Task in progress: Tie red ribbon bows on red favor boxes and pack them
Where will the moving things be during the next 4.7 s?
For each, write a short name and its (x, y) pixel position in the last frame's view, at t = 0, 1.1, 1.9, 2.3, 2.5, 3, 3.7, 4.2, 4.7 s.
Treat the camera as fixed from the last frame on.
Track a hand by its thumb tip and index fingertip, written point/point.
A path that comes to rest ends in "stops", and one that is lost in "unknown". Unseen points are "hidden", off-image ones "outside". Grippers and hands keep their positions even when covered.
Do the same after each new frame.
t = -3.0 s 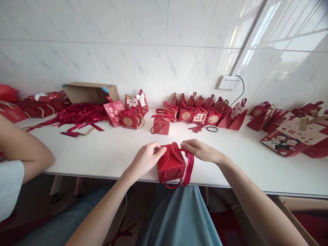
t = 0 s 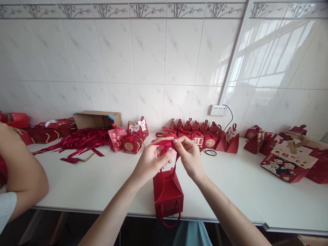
red satin ribbon: (167, 145) (163, 148) (167, 155) (171, 153) (170, 156) (169, 179) (170, 181) (171, 184) (172, 185)
left hand: (176, 149)/(175, 141) (165, 134)/(162, 143) (169, 152)/(169, 156) (164, 150)/(167, 152) (149, 152)/(152, 154) (126, 174)/(123, 178) (158, 179)/(151, 192) (162, 182)/(153, 192) (160, 183)/(151, 194)
right hand: (174, 139)/(175, 148) (171, 155)/(167, 158) (170, 158)/(166, 157) (178, 146)/(177, 147) (188, 148)/(189, 147) (207, 168)/(209, 164) (182, 169)/(182, 185) (182, 183)/(188, 190) (186, 186)/(191, 189)

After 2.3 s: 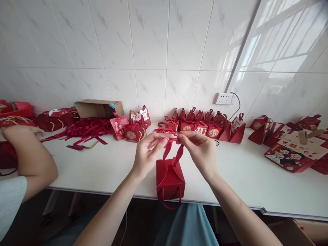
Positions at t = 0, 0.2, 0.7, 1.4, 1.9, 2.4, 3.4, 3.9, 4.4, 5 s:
red satin ribbon: (172, 141) (172, 145) (170, 167) (171, 169) (172, 171) (173, 172) (167, 170) stops
left hand: (166, 138)/(169, 140) (150, 140)/(153, 143) (128, 162)/(125, 165) (160, 166)/(153, 178) (163, 169)/(155, 178) (161, 171)/(153, 180) (159, 175)/(160, 171) (162, 167)/(163, 170) (172, 160)/(174, 165) (173, 157)/(167, 158)
right hand: (180, 135)/(179, 135) (190, 137)/(191, 136) (209, 157)/(211, 153) (183, 157)/(183, 172) (183, 170)/(188, 177) (187, 174)/(191, 176) (172, 165)/(170, 170) (171, 165)/(169, 166) (171, 168)/(171, 169) (171, 168)/(171, 170)

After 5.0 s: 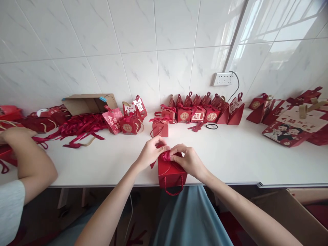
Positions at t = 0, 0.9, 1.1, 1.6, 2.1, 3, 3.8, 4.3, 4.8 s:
red satin ribbon: (166, 156) (168, 155) (168, 155) (172, 156) (171, 155) (173, 159) stops
left hand: (170, 145)/(165, 146) (171, 159)/(173, 154) (171, 160)/(172, 157) (171, 152)/(174, 159) (169, 151)/(172, 161) (166, 160)/(164, 165) (162, 160)/(161, 166) (160, 159)/(159, 167) (159, 160)/(159, 168)
right hand: (169, 156)/(169, 158) (174, 152)/(175, 153) (173, 153)/(175, 154) (175, 158)/(176, 159) (176, 156)/(174, 162) (180, 158)/(185, 161) (177, 157)/(186, 165) (182, 157)/(187, 163) (186, 160)/(191, 166)

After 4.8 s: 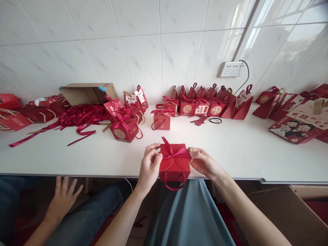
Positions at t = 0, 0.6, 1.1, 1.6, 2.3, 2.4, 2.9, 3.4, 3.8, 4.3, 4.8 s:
red favor box with cord handles: (174, 163) (172, 164) (173, 163) (174, 166) (174, 166) (174, 166) (174, 165) (177, 165) (179, 166) (184, 164) (196, 155)
red satin ribbon: (173, 155) (173, 154) (173, 153) (172, 155) (169, 159) (169, 159) (174, 155) (177, 157) (179, 156) (186, 151) (199, 148)
left hand: (159, 152)/(159, 161) (163, 143)/(167, 146) (171, 138)/(170, 142) (159, 150)/(158, 152) (162, 156)/(158, 162) (162, 156)/(159, 163) (163, 151)/(153, 162) (162, 154)/(159, 166) (153, 151)/(157, 151) (170, 167)/(165, 160) (201, 217)/(214, 226)
right hand: (188, 154)/(193, 160) (189, 147)/(188, 154) (177, 139)/(178, 143) (180, 150)/(176, 146) (174, 158)/(172, 160) (173, 158)/(172, 160) (188, 151)/(196, 166) (189, 153)/(196, 164) (204, 170)/(198, 157) unknown

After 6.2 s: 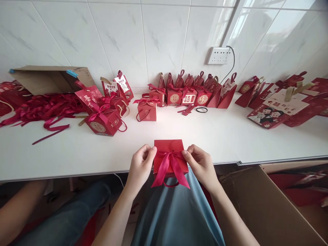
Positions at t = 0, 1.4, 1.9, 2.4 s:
red favor box with cord handles: (170, 159) (182, 167) (201, 182) (220, 179)
red satin ribbon: (170, 155) (186, 171) (208, 186) (220, 179)
left hand: (156, 147)/(148, 161) (190, 195)/(203, 201) (225, 236)/(238, 241) (193, 154)/(188, 159)
right hand: (183, 151)/(188, 161) (182, 188)/(212, 147) (206, 203)/(260, 164) (232, 204)/(278, 167)

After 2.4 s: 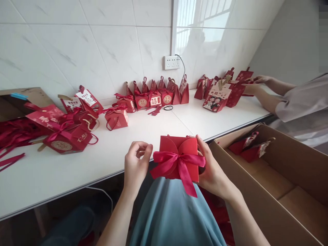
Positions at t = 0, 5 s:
left hand: (151, 144)/(149, 150) (180, 157)/(175, 143)

